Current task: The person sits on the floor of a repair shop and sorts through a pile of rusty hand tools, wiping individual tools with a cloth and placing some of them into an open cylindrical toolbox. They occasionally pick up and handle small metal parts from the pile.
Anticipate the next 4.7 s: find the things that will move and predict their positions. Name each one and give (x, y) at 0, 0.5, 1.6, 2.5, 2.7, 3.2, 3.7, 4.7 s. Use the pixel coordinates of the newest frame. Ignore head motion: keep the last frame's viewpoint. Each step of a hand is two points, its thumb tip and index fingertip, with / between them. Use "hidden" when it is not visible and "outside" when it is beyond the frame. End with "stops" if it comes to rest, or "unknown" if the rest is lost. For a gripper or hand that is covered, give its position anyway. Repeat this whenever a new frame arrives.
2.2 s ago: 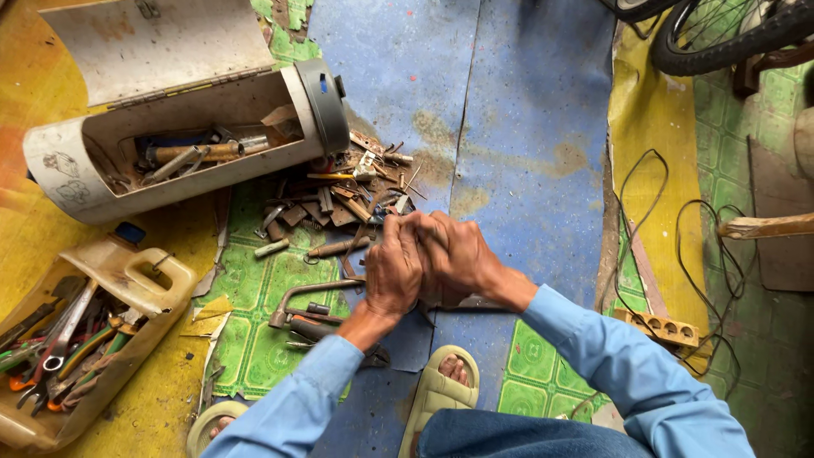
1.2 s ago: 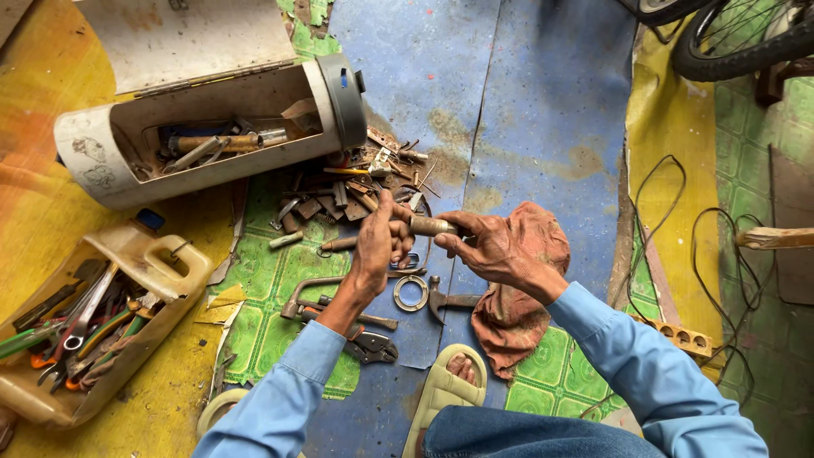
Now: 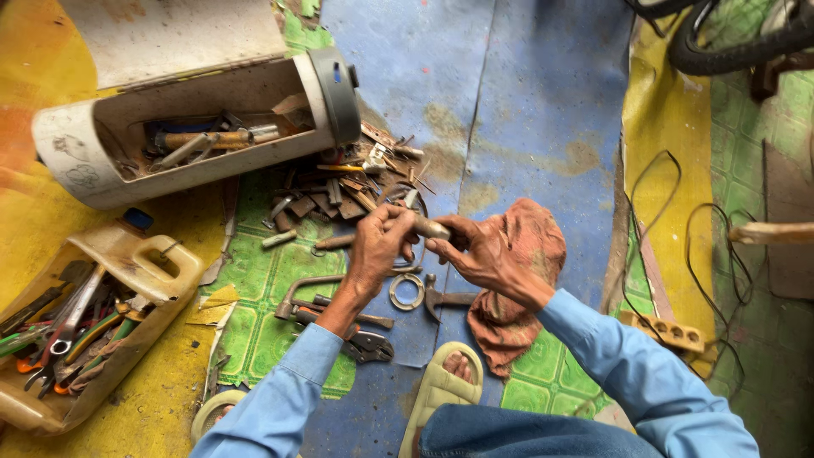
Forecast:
reddish-brown cloth rag: (519, 288) (519, 288) (519, 288) (519, 288) (517, 286) (441, 248) (480, 269) (512, 289)
short metal socket: (430, 229) (322, 186) (130, 149) stops
brown stick-like tool handle: hidden hidden hidden (408, 236) (405, 239) (427, 242) (448, 246) (423, 244)
left hand: (414, 217)/(416, 221) (346, 186)/(325, 179) (179, 142)/(175, 140) (412, 251)/(411, 239) (412, 249)/(410, 237) (427, 270)/(440, 262) (445, 258)/(437, 251) (419, 254)/(427, 248)
right hand: (430, 245)/(431, 230) (435, 245)/(432, 223) (352, 204)/(371, 192) (423, 253)/(422, 246) (499, 246)/(504, 231) (459, 272)/(452, 242) (499, 248)/(491, 232) (503, 261)/(532, 258)

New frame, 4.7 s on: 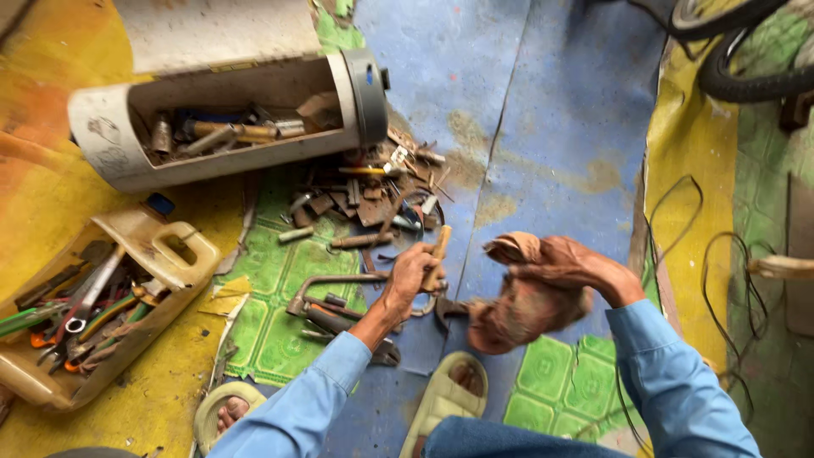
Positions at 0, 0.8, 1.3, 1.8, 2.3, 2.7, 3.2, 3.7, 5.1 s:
reddish-brown cloth rag: (524, 303) (528, 279) (528, 279) (528, 279) (528, 279) (528, 279) (528, 279) (528, 279) (526, 289)
brown stick-like tool handle: (439, 251) (170, 117) stops
thin blue tool: hidden (403, 211) (402, 217) (405, 228) (414, 228) (433, 235) (481, 234) (455, 211) (406, 230)
curved brown strap: (389, 219) (390, 217) (387, 226) (400, 236) (402, 227) (376, 238) stops
left hand: (433, 260)/(442, 255) (237, 144)/(211, 112) (275, 155)/(243, 135) (371, 215)/(370, 214) (387, 212)/(376, 207) (350, 199)/(342, 196) (370, 215)/(362, 213) (404, 228)/(403, 221) (414, 243)/(417, 252)
right hand: (518, 275)/(547, 274) (399, 222)/(409, 202) (420, 223)/(421, 228) (433, 233)/(430, 240) (419, 240)/(419, 240) (446, 252)/(435, 265) (506, 222)/(500, 203) (464, 232)/(450, 232) (506, 269)/(532, 222)

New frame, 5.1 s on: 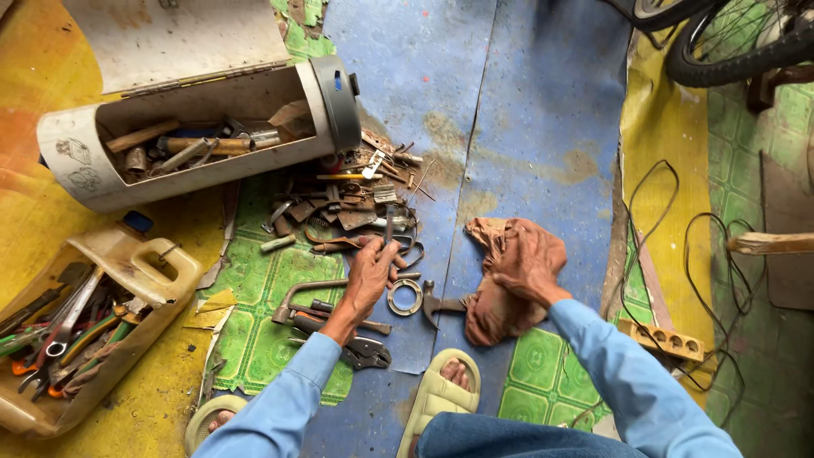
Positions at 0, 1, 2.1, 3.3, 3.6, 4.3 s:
reddish-brown cloth rag: (511, 282) (465, 290) (458, 307) (547, 265) stops
thin blue tool: (388, 232) (440, 240) (371, 243) (286, 253) (242, 261) (377, 239)
metal hex key: hidden hidden hidden (408, 200) (426, 206) (414, 256)
left hand: (396, 244)/(401, 253) (442, 259)/(445, 270) (361, 220)/(377, 224) (299, 236)/(297, 249) (256, 254)/(249, 270) (383, 241)/(388, 263)
right hand: (490, 263)/(511, 216) (466, 257)/(452, 253) (432, 277)/(440, 268) (415, 205)/(422, 212) (434, 213)/(436, 222) (435, 261)/(437, 254)

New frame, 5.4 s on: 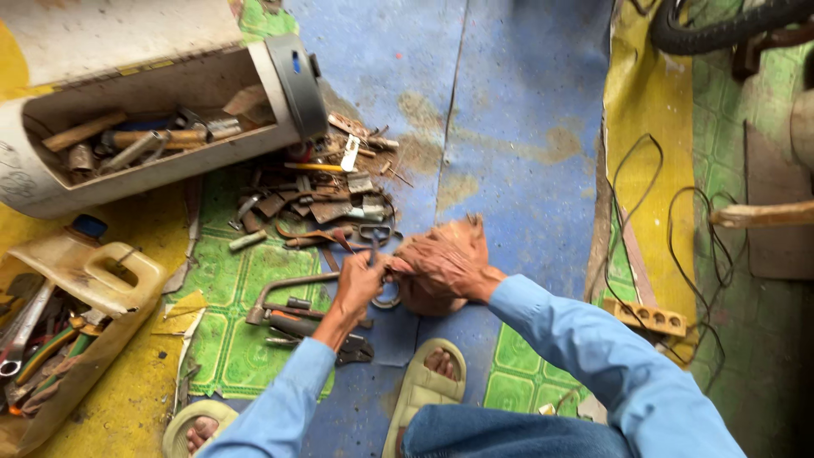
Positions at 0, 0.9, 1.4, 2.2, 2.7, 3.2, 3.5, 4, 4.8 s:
reddish-brown cloth rag: (441, 267) (430, 263) (392, 301) (411, 291) (412, 291) (416, 303) (419, 270) (419, 295) (417, 296)
thin blue tool: (374, 249) (338, 215) (362, 222) (360, 235) (390, 250) (381, 250) (364, 241) (396, 258) (400, 260)
metal hex key: (385, 261) (383, 244) (383, 253) (382, 260) hidden hidden hidden (417, 232) (417, 235)
left hand: (391, 254)/(394, 264) (357, 221)/(362, 224) (380, 227)/(381, 227) (380, 239)/(385, 243) (403, 252)/(399, 271) (405, 259)/(397, 270) (379, 232)/(387, 243) (420, 267)/(417, 262) (426, 269)/(422, 259)
right hand: (406, 271)/(404, 256) (436, 231)/(428, 224) (395, 277)/(382, 271) (422, 250)/(413, 229) (422, 253)/(404, 236) (410, 245)/(398, 232) (429, 224)/(425, 212) (412, 247)/(420, 244) (413, 247)/(419, 250)

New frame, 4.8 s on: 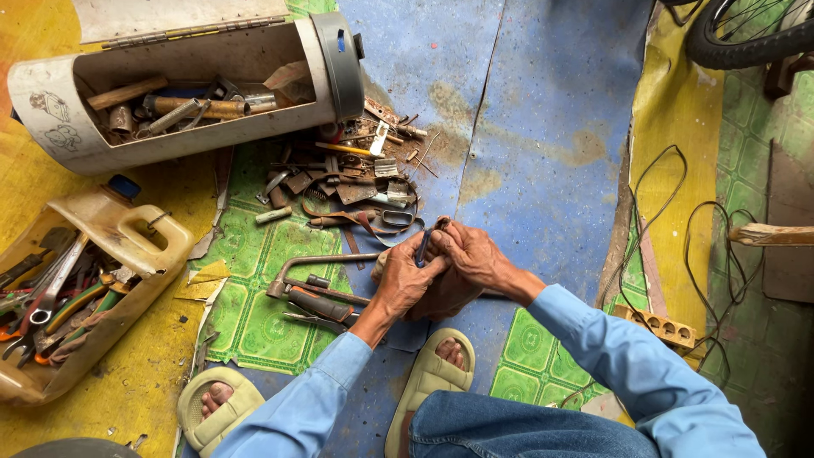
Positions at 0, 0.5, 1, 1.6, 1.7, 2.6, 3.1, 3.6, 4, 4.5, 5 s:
reddish-brown cloth rag: (439, 282) (442, 280) (529, 278) (543, 251) (543, 251) (543, 251) (543, 251) (543, 251) (519, 273) (481, 214) (462, 211)
thin blue tool: (422, 247) (412, 239) (369, 219) (300, 251) (293, 251) (354, 240) (355, 241) (374, 232) (362, 216) (388, 209) (396, 214)
metal hex key: (441, 224) (434, 220) (382, 218) (307, 222) (300, 232) hidden hidden hidden hidden hidden hidden
rusty square metal plate: (355, 193) (355, 193) (355, 193) (355, 193) (348, 191) (394, 233) (460, 227) (419, 246) (410, 216) (437, 204) (428, 207)
left hand: (448, 257)/(444, 248) (444, 252)/(438, 249) (383, 231)/(388, 226) (309, 228)/(317, 226) (300, 233)/(307, 230) (383, 237)/(379, 238) (380, 232)/(377, 244) (407, 234)/(406, 235) (392, 213)/(392, 219) (418, 208)/(418, 212) (438, 218)/(427, 226)
right hand: (436, 235)/(441, 239) (431, 234)/(440, 239) (512, 239)/(521, 213) (347, 202)/(350, 185) (349, 206)/(353, 187) (406, 229)/(406, 241) (480, 205)/(476, 204) (432, 243)/(431, 245) (513, 248)/(509, 227) (487, 215)/(481, 181) (479, 223)/(476, 165)

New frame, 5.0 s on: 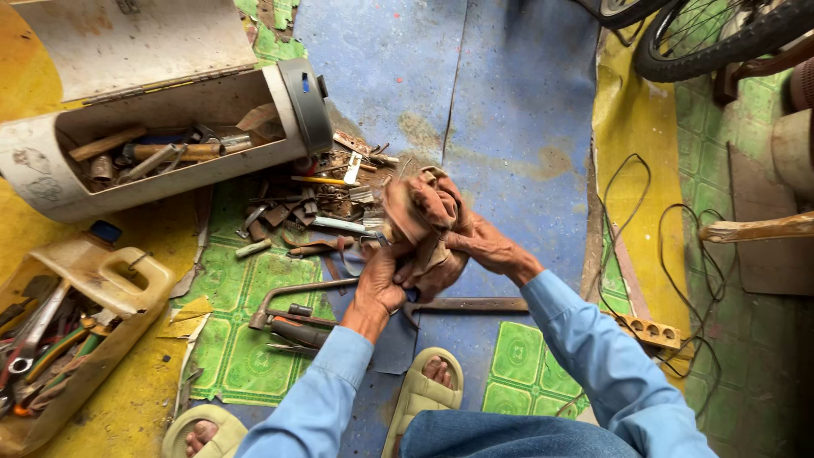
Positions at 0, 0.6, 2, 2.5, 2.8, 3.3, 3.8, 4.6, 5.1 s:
reddish-brown cloth rag: (426, 229) (441, 242) (488, 273) (488, 273) (481, 274) (482, 270) (482, 269) (469, 273) (404, 244)
thin blue tool: (371, 238) (370, 250) (155, 290) (195, 362) (279, 383) (270, 404) stops
metal hex key: hidden hidden (170, 293) (216, 337) (239, 359) (272, 391) stops
rusty square metal plate: (399, 229) (405, 238) (109, 155) stops
L-shaped socket wrench: (299, 289) (299, 289) (299, 289) (299, 289) (299, 289) (299, 289) (311, 285) (308, 243) (399, 241)
left hand: (413, 239)/(403, 247) (414, 253)/(409, 255) (185, 253)/(200, 276) (224, 358)/(213, 372) (284, 391)/(280, 385) (214, 392)/(226, 361) (285, 289)/(291, 279) (291, 257)/(290, 248) (386, 253)/(383, 244)
right hand: (448, 240)/(442, 186) (443, 229)/(438, 194) (465, 261)/(469, 237) (461, 260)/(468, 238) (460, 272)/(470, 238) (458, 281)/(466, 234) (458, 281)/(454, 232) (461, 252)/(447, 227) (387, 270)/(383, 221)

